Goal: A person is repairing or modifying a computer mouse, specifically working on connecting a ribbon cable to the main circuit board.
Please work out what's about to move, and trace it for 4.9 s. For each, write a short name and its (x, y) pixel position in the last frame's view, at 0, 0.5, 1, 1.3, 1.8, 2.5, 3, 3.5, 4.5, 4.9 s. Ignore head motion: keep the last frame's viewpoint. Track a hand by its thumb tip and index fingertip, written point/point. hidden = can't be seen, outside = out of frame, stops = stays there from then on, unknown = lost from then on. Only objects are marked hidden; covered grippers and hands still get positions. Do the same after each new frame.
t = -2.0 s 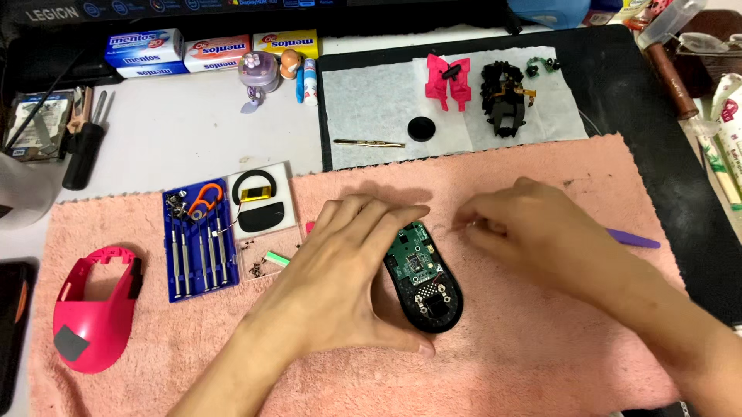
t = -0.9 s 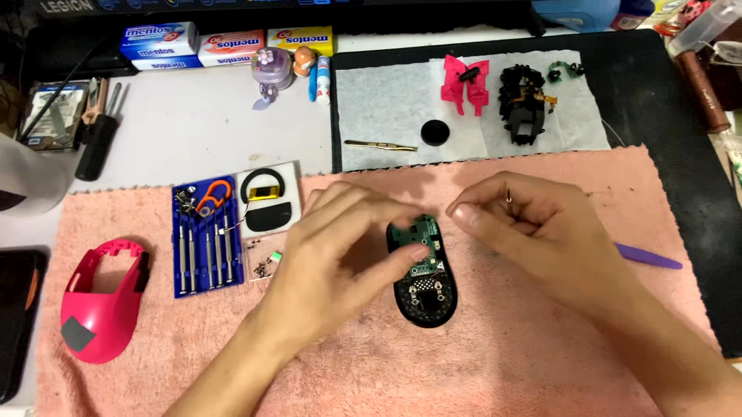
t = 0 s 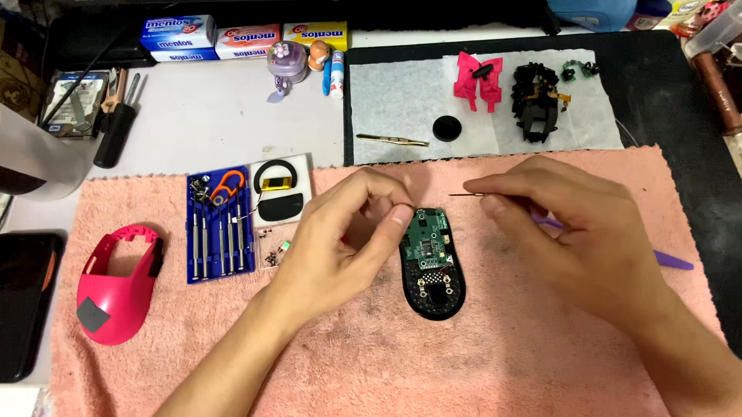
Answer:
silver precision screwdriver: (478, 195) (436, 245) (468, 229) (489, 219) (472, 223) (521, 176) (506, 220) (504, 225) (492, 233) (488, 235)
left hand: (404, 212)/(404, 213) (397, 218)/(399, 233) (417, 248)/(404, 255) (415, 222)/(422, 221) (420, 229)/(427, 218) (373, 186)/(385, 213) (410, 223)/(419, 205) (423, 245)/(431, 218) (420, 246)/(442, 235) (416, 248)/(443, 237)
right hand: (490, 201)/(471, 190) (459, 245)/(443, 248) (461, 231)/(438, 226) (463, 222)/(457, 214) (466, 227)/(457, 211) (519, 182)/(506, 169) (504, 224)/(481, 221) (477, 228)/(461, 233) (466, 239)/(453, 243) (461, 242)/(449, 241)

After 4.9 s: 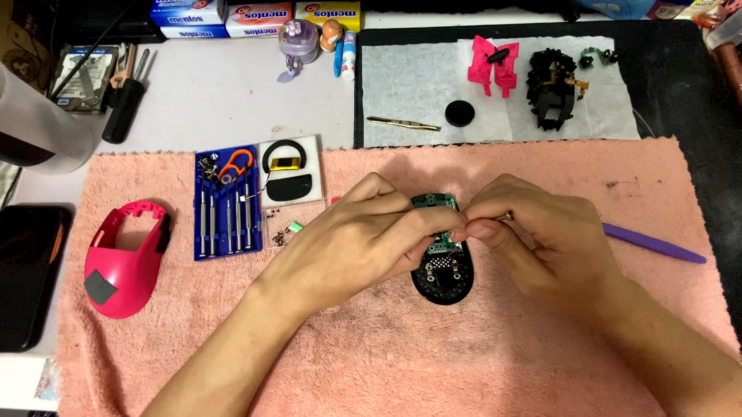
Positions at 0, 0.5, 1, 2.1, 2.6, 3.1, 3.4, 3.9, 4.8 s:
silver precision screwdriver: (501, 218) (495, 225) (492, 226) (474, 229) (468, 227) (474, 225) (511, 217) (511, 223) (503, 228)
left hand: (425, 230)/(454, 219) (429, 240)/(431, 228) (433, 249)/(428, 232) (435, 263)/(431, 253) (436, 264)/(435, 257) (430, 253)/(429, 249) (433, 236)/(435, 233) (436, 237)/(437, 236) (434, 224)/(440, 214)
right hand: (474, 224)/(461, 224) (466, 230)/(453, 236) (463, 229)/(451, 238) (447, 243)/(439, 232) (442, 239)/(443, 232) (445, 236)/(449, 231) (471, 222)/(473, 219) (470, 227)/(474, 226) (494, 221)/(459, 213)

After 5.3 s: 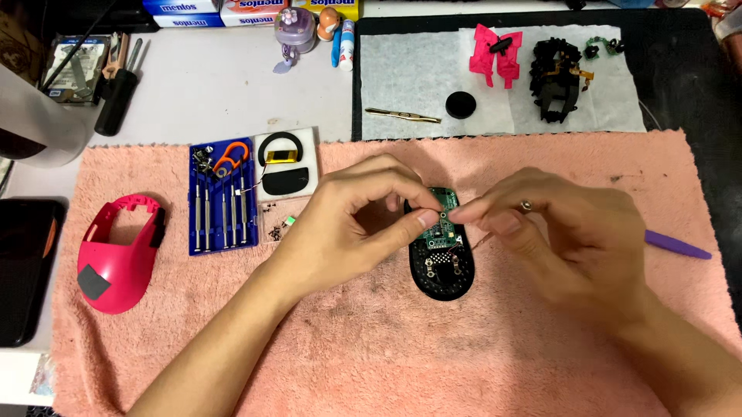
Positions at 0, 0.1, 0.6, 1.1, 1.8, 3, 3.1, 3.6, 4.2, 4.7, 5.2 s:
silver precision screwdriver: (508, 219) (505, 218) (495, 223) (478, 232) (468, 231) (469, 227) (469, 227) (487, 215) (481, 207) (486, 207) (482, 221)
left hand: (435, 219)/(441, 211) (439, 228)/(442, 223) (436, 253)/(440, 245) (436, 261)/(437, 251) (432, 256)/(436, 249) (429, 259)/(434, 249) (428, 257)/(433, 249) (434, 267)/(436, 249) (440, 266)/(442, 245) (438, 254)/(437, 245) (436, 258)/(435, 247)
right hand: (490, 217)/(470, 214) (491, 211)/(483, 216) (467, 234)/(465, 231) (454, 236)/(451, 241) (443, 241)/(445, 241) (447, 237)/(447, 239) (446, 235)/(448, 239) (462, 223)/(461, 226) (477, 200)/(467, 209) (474, 204)/(467, 219) (458, 232)/(452, 231)

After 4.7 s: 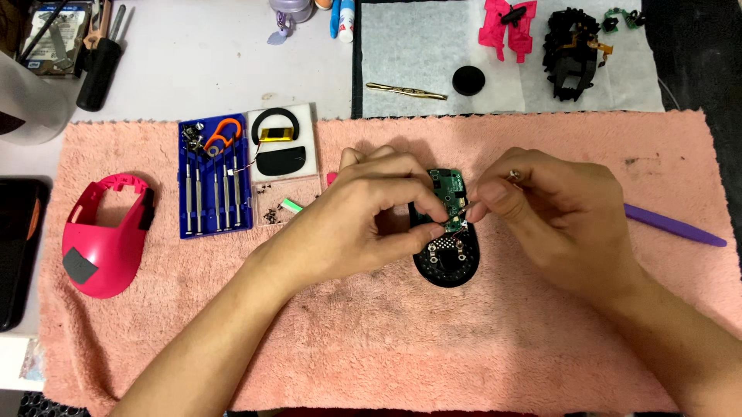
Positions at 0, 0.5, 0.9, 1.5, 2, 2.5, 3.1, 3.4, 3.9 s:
silver precision screwdriver: (496, 189) (492, 204) (491, 209) (485, 206) (481, 207) (480, 204) (485, 191) (487, 184) (487, 181)
left hand: (443, 239)/(442, 229) (440, 242)/(440, 231) (438, 244)/(438, 232) (435, 242)/(439, 232) (434, 240)/(439, 231) (428, 239)/(434, 233) stops
right hand: (483, 186)/(474, 202) (466, 215)/(459, 214) (462, 219)/(456, 217) (460, 214)/(455, 218) (458, 213)/(454, 218) (456, 212)/(453, 217) (463, 199)/(455, 206) (464, 193)/(455, 202) (466, 192)/(455, 200)

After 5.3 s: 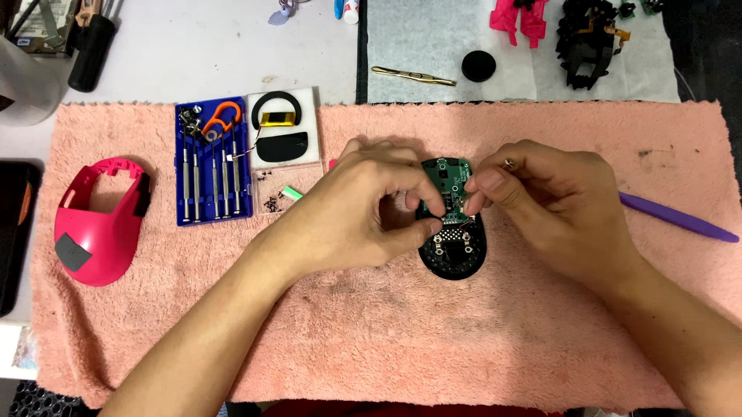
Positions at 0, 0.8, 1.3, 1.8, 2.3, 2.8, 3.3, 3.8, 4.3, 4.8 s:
silver precision screwdriver: (501, 169) (503, 171) (502, 183) (497, 185) (495, 186) (498, 186) (494, 188) (497, 175) stops
right hand: (478, 179)/(469, 188) (479, 181)/(468, 189) (472, 194)/(467, 200) (470, 195)/(464, 205) (467, 194)/(464, 201) (470, 195)/(464, 199) (467, 197)/(461, 202) (472, 186)/(462, 196) (477, 179)/(466, 192) (473, 185)/(464, 195)

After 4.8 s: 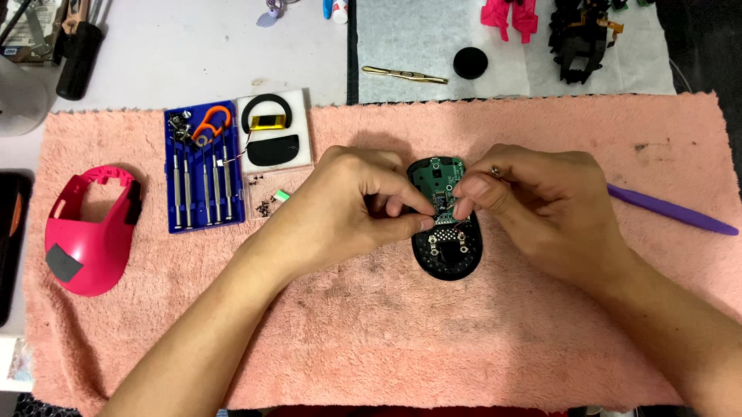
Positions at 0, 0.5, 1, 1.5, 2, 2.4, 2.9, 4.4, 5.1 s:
silver precision screwdriver: (490, 175) (491, 170) (496, 176) (511, 172) (500, 187) (508, 234) (529, 229) (461, 228) (441, 179)
left hand: (434, 231)/(439, 220) (436, 229)/(439, 220) (439, 227)/(439, 224) (447, 228)/(451, 217) (442, 205)/(456, 200) (442, 207)/(448, 204) (444, 202)/(462, 193) (408, 215)/(430, 207) (393, 215)/(402, 230)
right hand: (465, 185)/(457, 195) (466, 181)/(456, 195) (469, 187)/(459, 201) (497, 168)/(487, 192) (484, 188)/(460, 181) (454, 205)/(453, 200) (459, 198)/(453, 190) (450, 219)/(463, 232) (446, 218)/(451, 219)

